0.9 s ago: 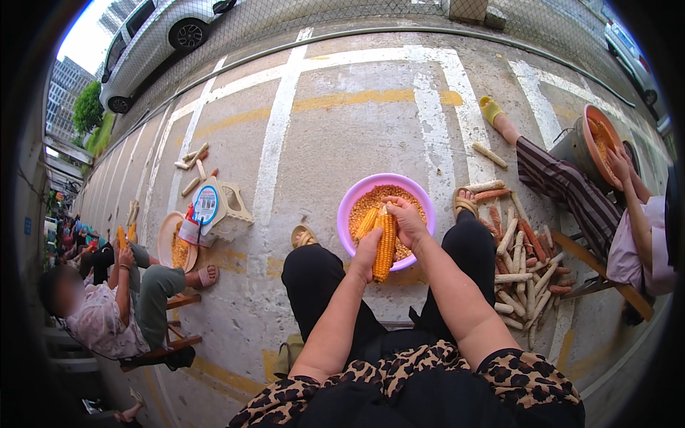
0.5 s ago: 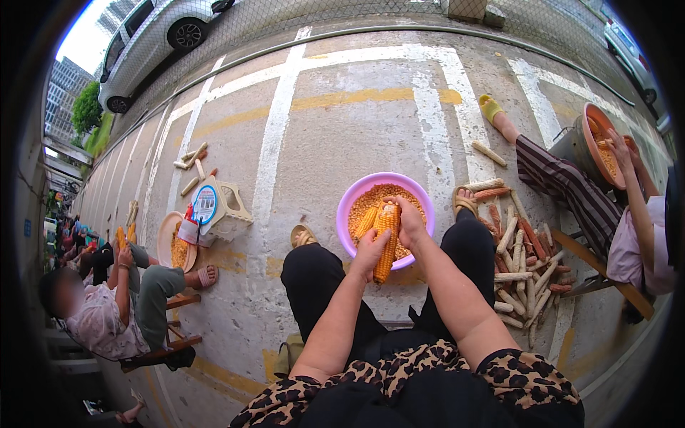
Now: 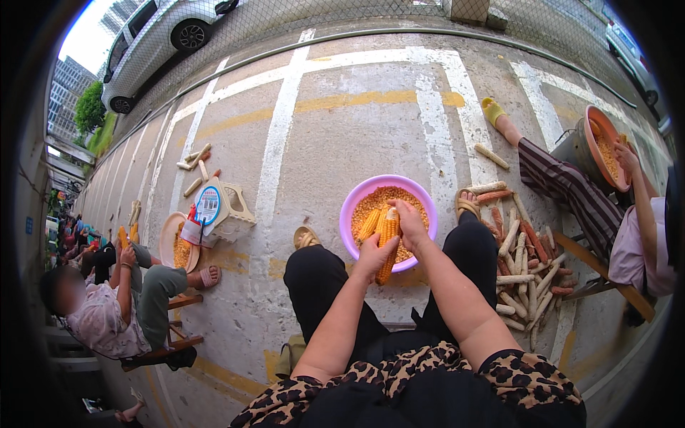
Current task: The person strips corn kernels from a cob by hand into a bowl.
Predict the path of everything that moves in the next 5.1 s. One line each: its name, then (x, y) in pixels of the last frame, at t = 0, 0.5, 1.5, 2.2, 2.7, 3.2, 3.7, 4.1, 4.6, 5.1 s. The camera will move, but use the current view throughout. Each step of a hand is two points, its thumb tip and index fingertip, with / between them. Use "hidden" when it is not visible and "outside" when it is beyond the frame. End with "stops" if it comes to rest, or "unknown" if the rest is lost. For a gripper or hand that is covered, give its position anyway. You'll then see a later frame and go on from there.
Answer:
left hand: (393, 236)/(393, 235) (396, 238)/(394, 234) (396, 236)/(396, 236) (399, 239)/(398, 236) (400, 238)/(396, 235) (403, 244)/(395, 237) stops

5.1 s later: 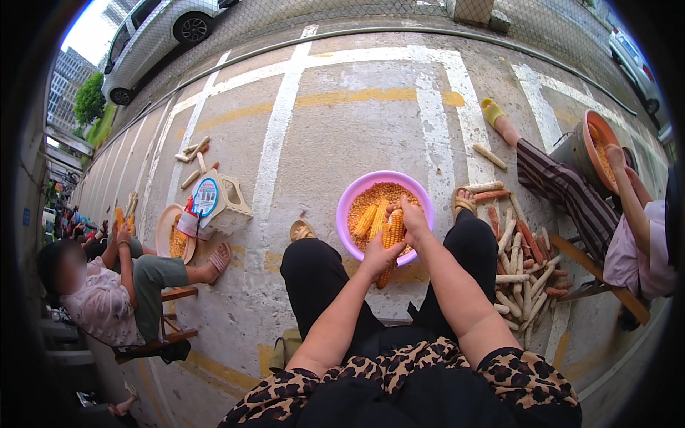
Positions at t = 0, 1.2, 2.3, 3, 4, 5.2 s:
large orange-yellow corn cob: (391, 246) (388, 248) (390, 250) (390, 251) (382, 242) (424, 154)
left hand: (403, 243)/(397, 237) (401, 242)/(396, 236) (403, 243)/(394, 240) (402, 242)/(396, 238) (387, 251)/(383, 231) (402, 177)/(397, 175)
right hand: (400, 196)/(389, 208) (387, 211)/(385, 208) (391, 206)/(385, 210) (388, 214)/(386, 213) (400, 202)/(395, 218) (439, 129)/(428, 132)

